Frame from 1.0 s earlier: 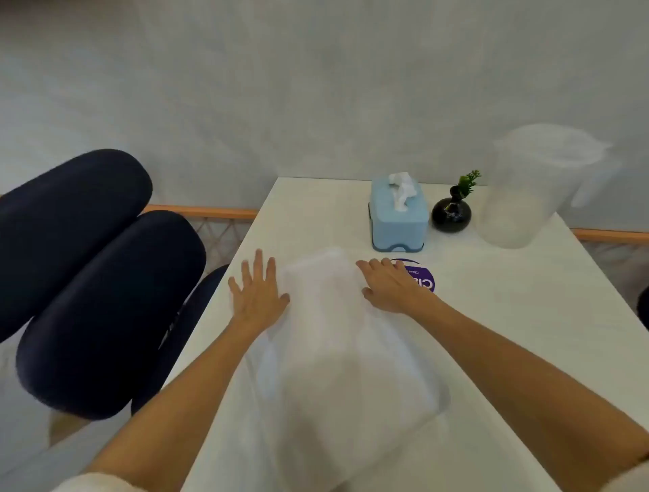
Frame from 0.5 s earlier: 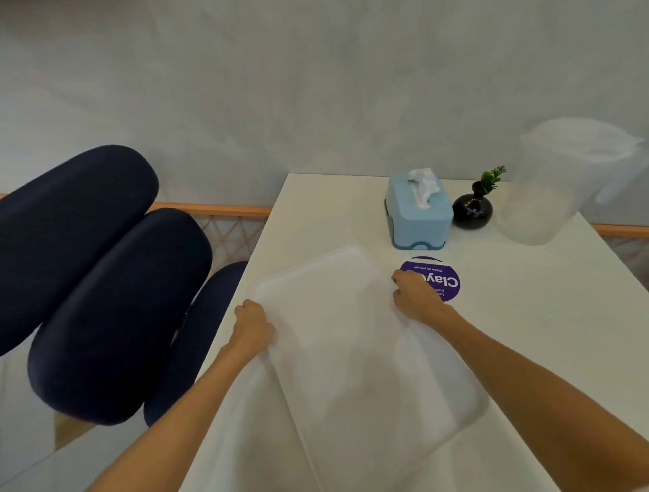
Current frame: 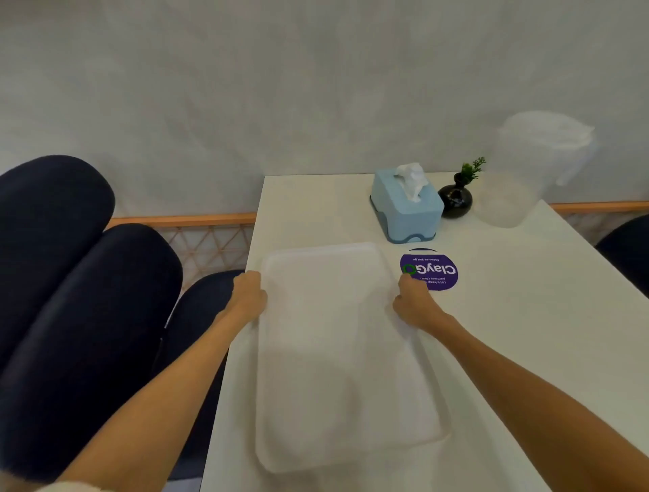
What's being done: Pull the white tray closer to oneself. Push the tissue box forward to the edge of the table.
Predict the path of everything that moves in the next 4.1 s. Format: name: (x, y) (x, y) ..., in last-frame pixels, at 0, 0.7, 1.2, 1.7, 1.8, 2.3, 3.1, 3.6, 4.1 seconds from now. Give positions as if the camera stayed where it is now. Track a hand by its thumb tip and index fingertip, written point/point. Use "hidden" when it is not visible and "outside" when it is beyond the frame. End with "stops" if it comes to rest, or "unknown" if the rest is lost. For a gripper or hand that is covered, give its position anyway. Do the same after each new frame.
white plastic tray: (340, 343) (342, 346) (330, 331) stops
light blue tissue box: (406, 206) (406, 206) (406, 206) (407, 206) (407, 206) (383, 212) (319, 195) (307, 179) (305, 176)
left hand: (254, 294)/(255, 297) (262, 290)/(263, 291) (342, 214)/(326, 202) (395, 167)/(378, 158) (398, 169)/(382, 162) (362, 183)/(350, 193) (292, 183)/(292, 196) (281, 166)/(277, 179) (278, 163)/(273, 176)
right hand: (401, 300)/(403, 291) (408, 306)/(409, 300) (438, 228)/(449, 222) (431, 203)/(432, 210) (429, 206)/(432, 210) (422, 205)/(421, 203) (347, 178)/(354, 169) (331, 163)/(339, 157) (328, 161)/(336, 154)

